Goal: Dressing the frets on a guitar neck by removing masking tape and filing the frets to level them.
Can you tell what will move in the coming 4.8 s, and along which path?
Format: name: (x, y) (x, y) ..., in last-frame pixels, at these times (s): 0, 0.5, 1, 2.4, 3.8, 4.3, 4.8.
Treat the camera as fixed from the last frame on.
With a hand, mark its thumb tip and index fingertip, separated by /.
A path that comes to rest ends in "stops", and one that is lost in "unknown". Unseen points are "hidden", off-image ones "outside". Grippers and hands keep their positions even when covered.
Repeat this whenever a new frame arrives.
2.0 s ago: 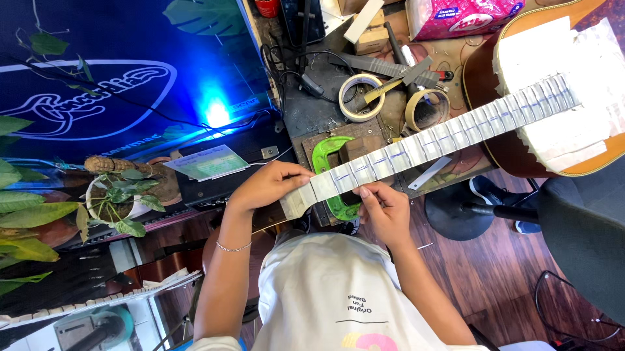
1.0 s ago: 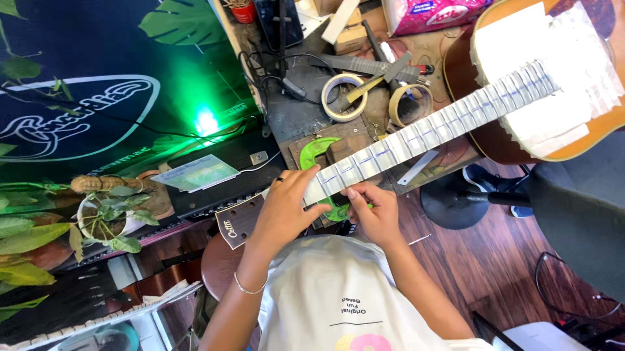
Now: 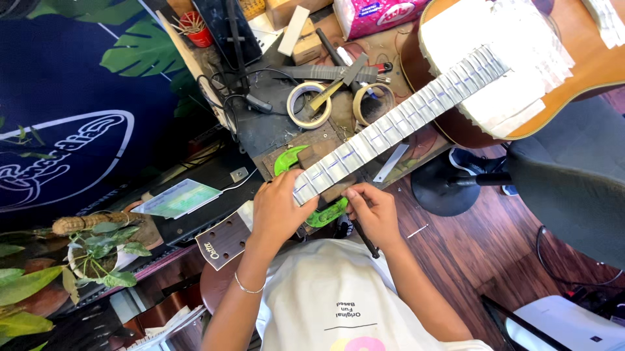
black long-handled dusting brush: (330, 49) (330, 49) (330, 49) (330, 49) hidden hidden (343, 55)
thin brownish masking tape roll: (373, 104) (373, 104) (373, 104) (373, 104) (339, 88) (351, 98) (389, 96)
white marker with blue cap: (347, 59) (347, 59) (347, 59) (347, 59) hidden (335, 78) (333, 81)
long yellow flat file: (326, 94) (326, 94) (326, 94) (326, 94) (294, 57) (298, 64) (298, 64)
left hand: (316, 200)/(302, 174) (311, 201)/(299, 176) (344, 182)/(330, 144) (390, 172)/(387, 160) (374, 196)/(379, 195) stops
right hand: (351, 192)/(343, 196) (352, 171)/(351, 180) (362, 178)/(357, 181) (387, 163)/(382, 170) (323, 60)/(329, 64) (338, 74)/(338, 66) (332, 75)/(333, 50)

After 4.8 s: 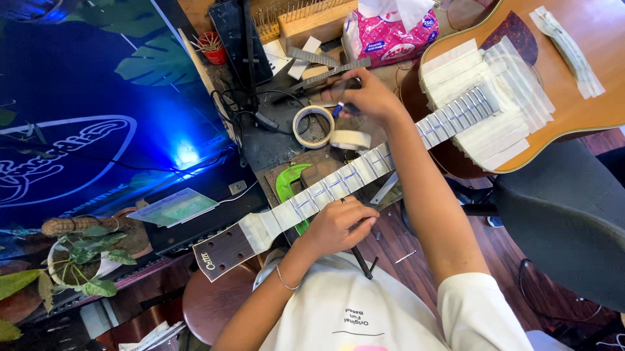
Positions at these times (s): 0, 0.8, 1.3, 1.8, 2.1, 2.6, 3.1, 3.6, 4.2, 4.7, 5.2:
black long-handled dusting brush: (350, 85) (399, 139) (347, 218) (355, 194) (314, 170) (345, 145) (368, 163) (413, 119) (396, 111) (421, 105) (461, 135)
white marker with blue cap: (339, 107) (351, 93) stops
left hand: (373, 218)/(377, 217) (365, 208)/(365, 181) (274, 172)/(298, 177) (266, 196)/(270, 186) (270, 198)/(274, 197) (268, 197)/(273, 197) (269, 199)/(273, 199) (268, 200)/(274, 201) stops
right hand: (339, 102)/(341, 79) (443, 163)/(411, 135) (377, 246)/(356, 230) (315, 237)/(311, 216) (291, 219)/(280, 200) (331, 154)/(340, 140) (353, 182)/(356, 169) (374, 135)/(385, 120) (383, 131)/(390, 120) (399, 133)/(406, 119) (439, 151)/(442, 142)

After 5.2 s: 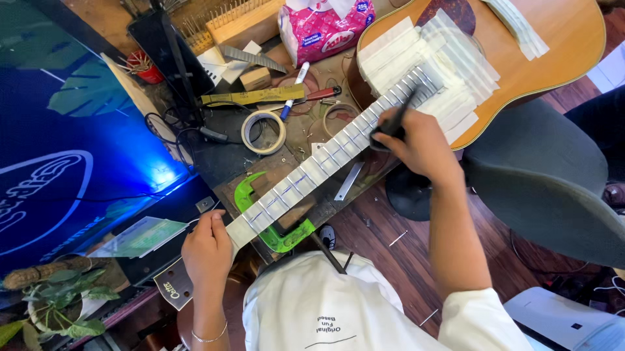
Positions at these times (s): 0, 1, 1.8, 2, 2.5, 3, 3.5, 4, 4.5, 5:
black long-handled dusting brush: (396, 117) (439, 110) (455, 60) (432, 32) (505, 66) (480, 87) (458, 69) (466, 32) (443, 9) (513, 37)
left hand: (215, 219)/(223, 213) (211, 218)/(218, 213) (212, 219)/(219, 214) (210, 219)/(219, 214) (208, 215)/(212, 210) (263, 202)/(262, 190) (299, 186)/(299, 174) stops
right hand: (378, 137)/(380, 128) (434, 138)/(437, 130) (441, 84)/(444, 82) (416, 52)/(423, 48) (470, 82)/(478, 86) (477, 78)/(481, 77) (443, 65)/(444, 59) (426, 40)/(427, 38) (410, 15)/(407, 23) (493, 55)/(498, 64)

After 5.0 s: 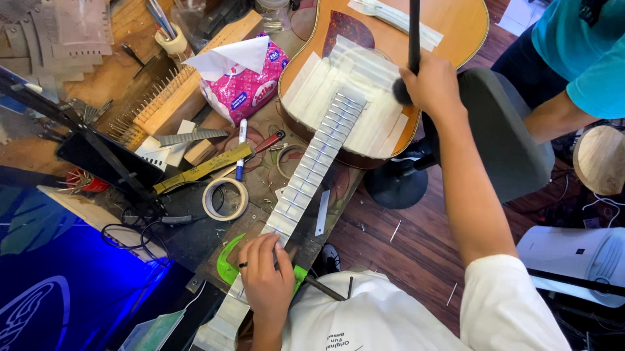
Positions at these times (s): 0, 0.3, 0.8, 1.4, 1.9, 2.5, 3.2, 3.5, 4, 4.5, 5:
black long-handled dusting brush: (413, 49) (434, 54) (459, 98) (429, 131) (426, 140) (410, 169) (399, 168) (398, 164) (400, 154) stops
red utility knife: (267, 143) (267, 143) (267, 143) (267, 143) (267, 143) (267, 143) (267, 143) (267, 143) (267, 143) (272, 147) (264, 170)
left hand: (274, 245)/(277, 236) (276, 243)/(275, 232) (304, 228)/(277, 198) (289, 239)/(274, 201) (289, 245)/(273, 210) (309, 191)/(299, 173) (286, 187)/(280, 187) (289, 156)/(275, 149) (276, 140)/(273, 133) (269, 151)/(258, 149) (278, 161)/(271, 162)
right hand: (403, 68)/(410, 73) (409, 66)/(407, 71) (433, 119)/(426, 129) (414, 139)/(415, 127) (411, 151)/(411, 136) (397, 174)/(400, 162) (388, 167)/(387, 159) (388, 166)/(387, 157) (389, 159)/(386, 151) stops

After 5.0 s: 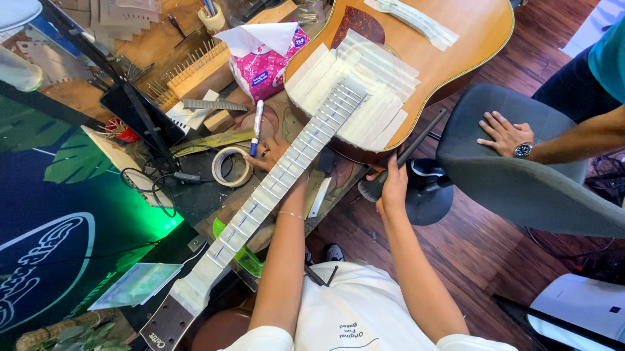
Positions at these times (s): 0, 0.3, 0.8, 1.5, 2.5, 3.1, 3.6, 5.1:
black long-handled dusting brush: (405, 156) (403, 158) (401, 159) (404, 159) (343, 192) (339, 188) (343, 185) (272, 130)
left hand: (289, 145)/(283, 145) (338, 165)/(323, 159) (302, 174)/(301, 156) (318, 170)/(320, 150) (297, 176)/(281, 159) (309, 174)/(298, 158) (295, 155)/(286, 147) (243, 266)/(207, 237)
right hand: (393, 156)/(392, 151) (392, 156)/(392, 152) (390, 158)/(392, 152) (392, 158)/(396, 152) (350, 215)/(352, 195) (352, 214)/(350, 191) (357, 215)/(355, 192) (396, 132)/(405, 116)

